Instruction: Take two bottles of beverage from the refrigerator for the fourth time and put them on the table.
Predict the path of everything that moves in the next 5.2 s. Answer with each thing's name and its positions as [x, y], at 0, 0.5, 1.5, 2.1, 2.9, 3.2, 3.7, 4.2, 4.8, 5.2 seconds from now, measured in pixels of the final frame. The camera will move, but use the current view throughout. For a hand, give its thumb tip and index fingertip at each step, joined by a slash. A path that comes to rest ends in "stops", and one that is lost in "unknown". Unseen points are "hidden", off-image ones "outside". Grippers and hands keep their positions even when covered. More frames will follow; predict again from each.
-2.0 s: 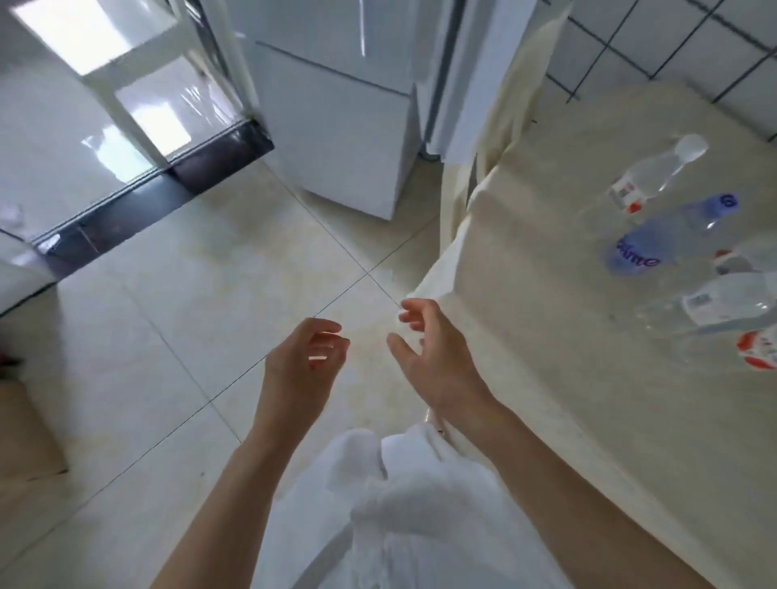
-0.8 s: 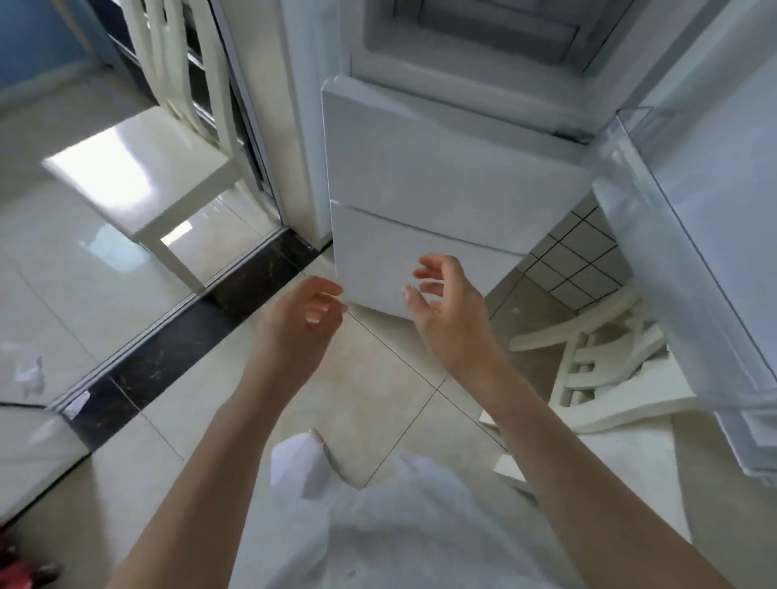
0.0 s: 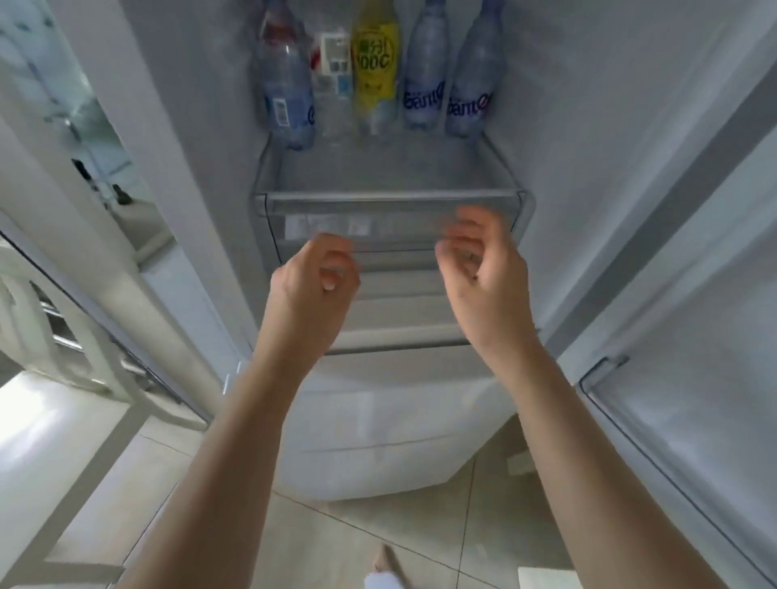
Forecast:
blue-capped Ganten water bottle: [287, 87] [287, 87] [290, 82] [318, 100] [450, 344] outside outside outside outside outside
yellow-labelled beverage bottle: [375, 63] [375, 63] [378, 65] [399, 68] [566, 440] outside hidden hidden hidden outside
left hand: [346, 269]/[353, 256] [322, 99]/[302, 89] [324, 115]/[280, 103] [354, 117]/[299, 107] [465, 415]/[445, 343] outside outside outside outside outside
right hand: [442, 239]/[460, 211] [386, 81]/[398, 74] [355, 94]/[375, 81] [372, 99]/[403, 69] [496, 426]/[569, 435] outside unknown

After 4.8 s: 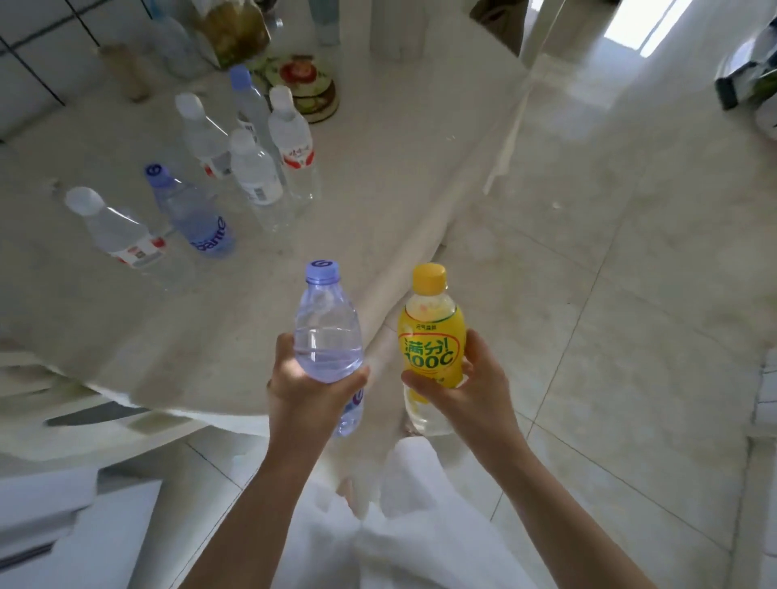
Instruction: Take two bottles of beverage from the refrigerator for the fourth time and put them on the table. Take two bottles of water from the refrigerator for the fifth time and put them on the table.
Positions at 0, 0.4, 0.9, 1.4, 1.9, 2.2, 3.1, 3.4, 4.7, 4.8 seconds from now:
blue-capped Ganten water bottle: [330, 344] [324, 269] [211, 249] [173, 266] [194, 281] [191, 280] [196, 279] [196, 279] [196, 279] hidden
yellow-labelled beverage bottle: [432, 347] [422, 200] [284, 174] [205, 196] [213, 206] [217, 213] [226, 220] [226, 220] hidden hidden
left hand: [360, 371]/[319, 344] [366, 278]/[317, 270] [250, 237]/[210, 256] [212, 252]/[184, 261] [225, 266]/[180, 277] [223, 267]/[173, 277] [340, 360]/[332, 352] [401, 454]/[391, 444] outside outside
right hand: [405, 378]/[435, 344] [404, 242]/[425, 211] [284, 223]/[291, 188] [210, 238]/[214, 205] [225, 249]/[215, 209] [229, 251]/[228, 219] [376, 314]/[360, 304] [416, 397]/[398, 392] outside outside

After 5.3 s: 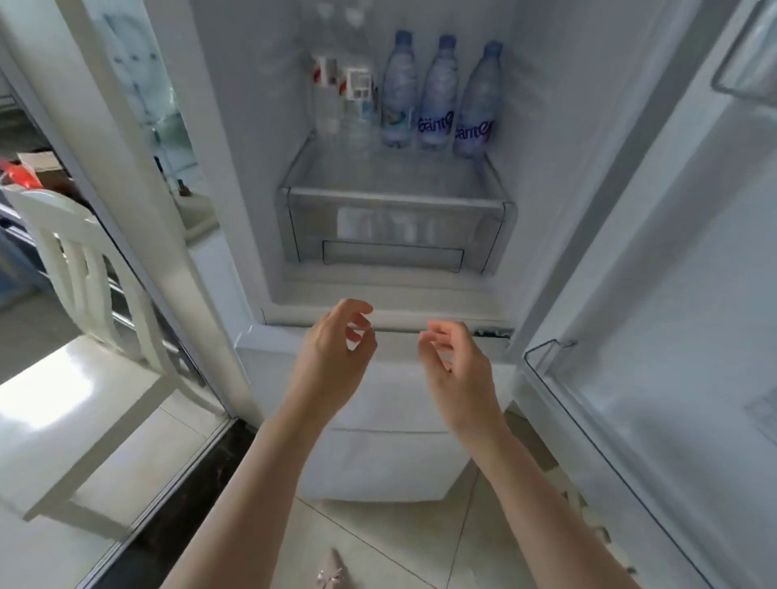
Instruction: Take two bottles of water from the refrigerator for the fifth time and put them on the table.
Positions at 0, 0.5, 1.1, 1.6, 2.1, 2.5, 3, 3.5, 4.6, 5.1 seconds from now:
white-capped clear bottle with red and white label: [357, 91] [357, 91] [357, 79] [357, 88] [361, 78] [383, 94] [433, 282] outside outside outside
blue-capped Ganten water bottle: [480, 103] [480, 103] [481, 105] [478, 113] [478, 105] [503, 96] [526, 346] outside hidden hidden
left hand: [368, 331]/[372, 314] [370, 204]/[370, 176] [383, 107]/[341, 78] [381, 105]/[344, 84] [388, 97]/[356, 71] [409, 118]/[381, 97] [444, 331]/[436, 289] outside outside outside
right hand: [421, 335]/[426, 322] [440, 178]/[441, 171] [463, 99]/[472, 101] [446, 118]/[489, 107] [445, 106]/[477, 96] [443, 76]/[497, 77] [466, 321]/[531, 322] outside unknown

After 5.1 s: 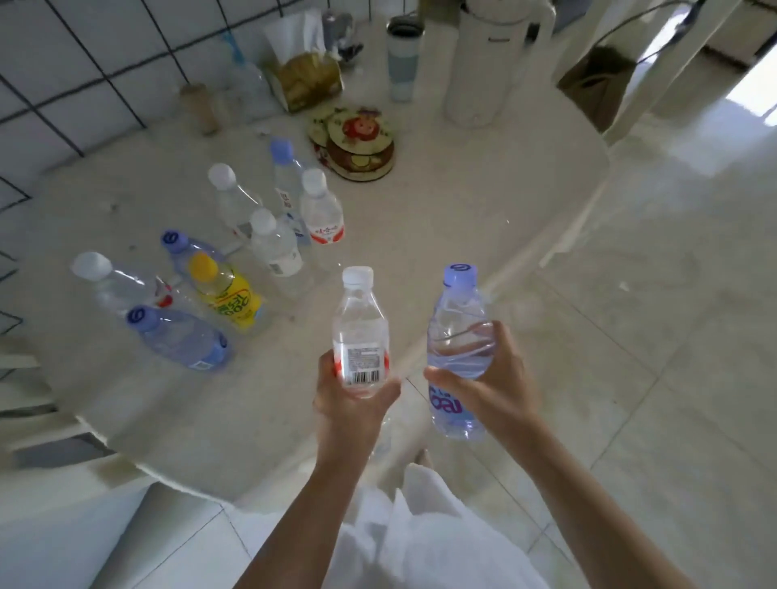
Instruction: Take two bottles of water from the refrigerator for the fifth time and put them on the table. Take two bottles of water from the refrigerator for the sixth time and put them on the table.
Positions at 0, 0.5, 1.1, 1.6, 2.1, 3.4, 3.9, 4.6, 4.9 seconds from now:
white-capped clear bottle with red and white label: [361, 347] [310, 290] stops
blue-capped Ganten water bottle: [460, 350] [389, 257] [356, 253] [354, 263] stops
left hand: [397, 385]/[360, 362] [357, 312]/[305, 293] [342, 291]/[294, 285] [346, 290]/[296, 291] [337, 320]/[303, 312] outside unknown
right hand: [427, 376]/[458, 337] [374, 293]/[391, 251] [345, 284]/[350, 244] [339, 283]/[345, 262] [383, 310]/[381, 295] outside unknown

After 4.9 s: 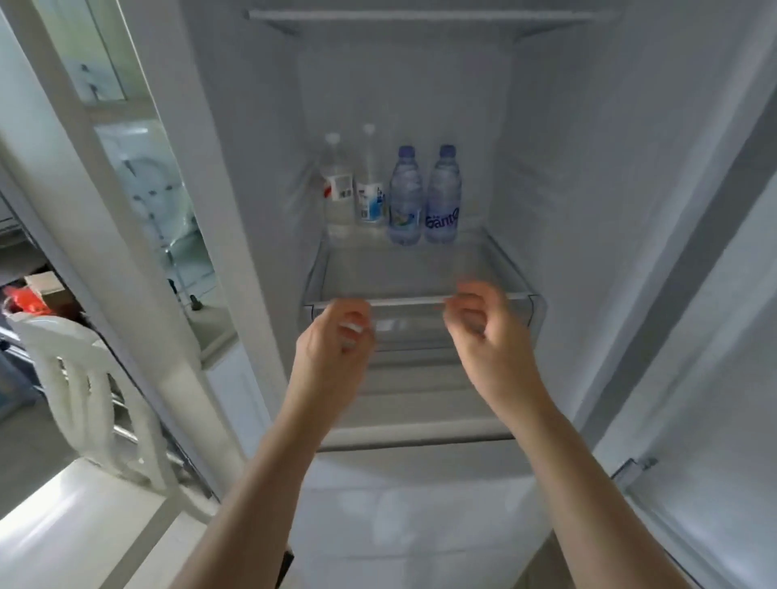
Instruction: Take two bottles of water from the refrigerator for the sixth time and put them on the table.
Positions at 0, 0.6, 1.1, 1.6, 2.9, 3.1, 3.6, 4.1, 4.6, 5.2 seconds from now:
blue-capped water bottle with colorful label: [406, 197] [406, 197] [410, 187] [415, 193] [438, 436] [506, 581] outside hidden hidden outside
blue-capped Ganten water bottle: [443, 197] [443, 197] [444, 193] [448, 197] [540, 513] outside hidden hidden hidden hidden
left hand: [362, 331]/[371, 314] [407, 201]/[402, 192] [420, 190]/[411, 194] [429, 218]/[408, 202] [457, 498]/[435, 430] outside/[507, 584] unknown
right hand: [449, 307]/[453, 287] [450, 190]/[462, 184] [436, 204]/[440, 212] [427, 202]/[445, 212] [482, 501]/[540, 498] outside unknown

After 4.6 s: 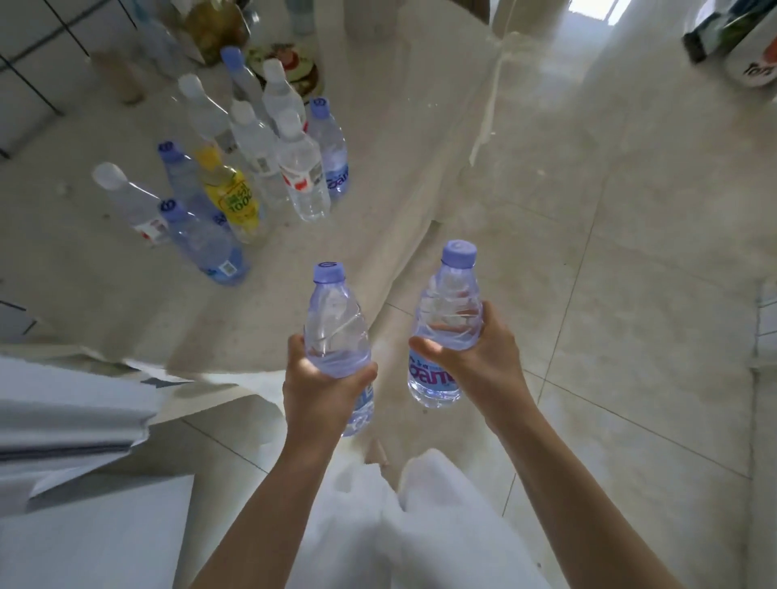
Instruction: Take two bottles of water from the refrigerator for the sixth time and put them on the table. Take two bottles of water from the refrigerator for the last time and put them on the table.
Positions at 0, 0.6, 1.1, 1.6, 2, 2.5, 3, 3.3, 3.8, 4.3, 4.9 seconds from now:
blue-capped water bottle with colorful label: [338, 342] [330, 258] [261, 265] [240, 249] [249, 260] [244, 268] [244, 263] [244, 263] [244, 263] hidden hidden
blue-capped Ganten water bottle: [446, 324] [390, 207] [311, 206] [284, 232] [286, 235] [281, 239] [275, 227] [275, 227] [275, 227] hidden hidden
left hand: [375, 365]/[328, 342] [369, 253]/[330, 261] [291, 242]/[256, 268] [276, 240]/[227, 233] [280, 255]/[228, 240] [272, 249]/[226, 265] [305, 307]/[285, 300] [325, 411]/[303, 409] outside outside outside
right hand: [413, 345]/[444, 312] [382, 216]/[390, 185] [311, 217]/[300, 177] [265, 227]/[265, 209] [274, 236]/[265, 208] [282, 234]/[272, 211] [320, 253]/[304, 245] [322, 318]/[301, 314] outside outside unknown

